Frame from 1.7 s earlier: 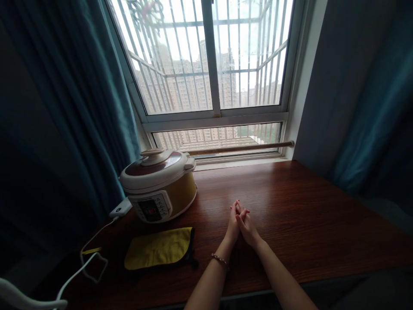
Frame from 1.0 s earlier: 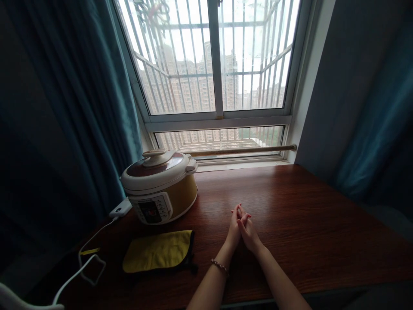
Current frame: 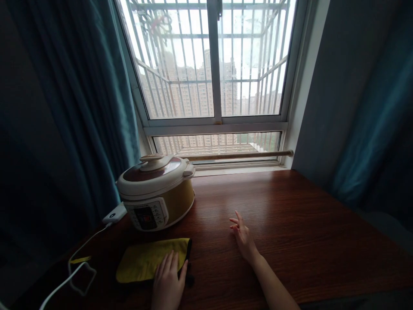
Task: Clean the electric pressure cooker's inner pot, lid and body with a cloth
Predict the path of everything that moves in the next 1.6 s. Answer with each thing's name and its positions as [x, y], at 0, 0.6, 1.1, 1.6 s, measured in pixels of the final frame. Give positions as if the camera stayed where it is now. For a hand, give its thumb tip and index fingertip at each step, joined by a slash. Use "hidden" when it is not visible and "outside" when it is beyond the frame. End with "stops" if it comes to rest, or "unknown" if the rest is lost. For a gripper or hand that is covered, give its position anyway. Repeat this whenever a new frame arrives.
yellow cleaning cloth: [154, 259] [184, 257] [210, 245] [256, 231]
left hand: [186, 263]/[178, 254] [189, 270]/[193, 255] [186, 272]/[189, 251] [188, 273]/[189, 252]
right hand: [235, 227]/[236, 211] [209, 250]/[202, 243] [195, 294]/[199, 249] [260, 215]/[250, 220]

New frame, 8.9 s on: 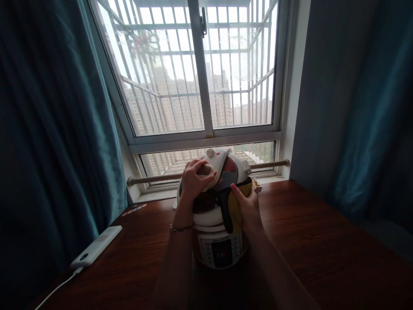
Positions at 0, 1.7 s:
yellow cleaning cloth: [236, 205] outside
round pressure cooker lid: [213, 179] outside
left hand: [214, 172]/[210, 164] outside
right hand: [236, 186]/[238, 180] outside

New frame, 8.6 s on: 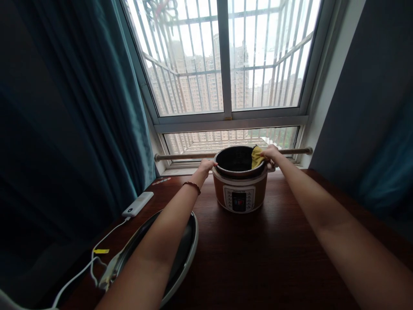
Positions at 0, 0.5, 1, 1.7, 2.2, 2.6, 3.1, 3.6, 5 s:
yellow cleaning cloth: [257, 157] [262, 138] [282, 173] [327, 253] [318, 253] [310, 253] [296, 256] [296, 264] outside
black-lined inner pot: [239, 161] [241, 149] [257, 184] [298, 273] [290, 272] [282, 272] [264, 271] [266, 279] [262, 270]
right hand: [259, 155]/[264, 152] [262, 138]/[268, 137] unknown

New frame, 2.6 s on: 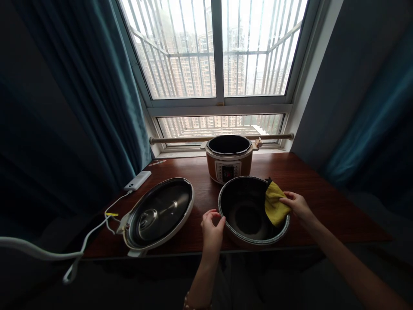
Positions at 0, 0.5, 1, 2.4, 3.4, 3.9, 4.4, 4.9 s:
yellow cleaning cloth: [275, 202] [265, 204] [263, 206] [244, 237] [262, 203] [246, 189] [234, 187] [263, 207]
black-lined inner pot: [253, 211] [241, 211] [241, 212] [239, 208] [239, 211] stops
left hand: [223, 216]/[221, 217] [210, 217]/[209, 218] [231, 242]/[235, 230] [234, 238]/[235, 232] [231, 235]/[233, 241] [239, 243]/[233, 243] [245, 243]/[233, 242] [245, 244]/[232, 242]
right hand: [279, 199]/[280, 194] [268, 199]/[270, 196] [266, 202]/[258, 198] [249, 240]/[243, 240] [264, 202]/[265, 188] [250, 186]/[250, 183] [234, 183]/[237, 180] [266, 204]/[267, 204]

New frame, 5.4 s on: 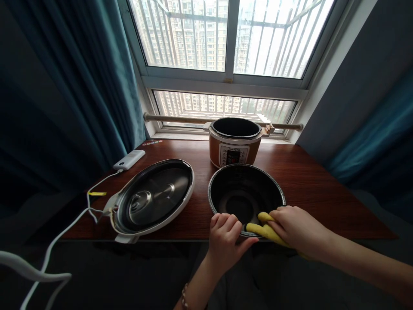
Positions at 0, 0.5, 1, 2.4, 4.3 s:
yellow cleaning cloth: [268, 229] [268, 229] hidden [253, 221] [247, 173]
left hand: [257, 238]/[241, 234] [258, 239]/[241, 233] [256, 238]/[239, 236] [255, 239]/[242, 227] [242, 181]/[238, 181]
right hand: [270, 219]/[275, 227] [251, 227]/[254, 233] unknown

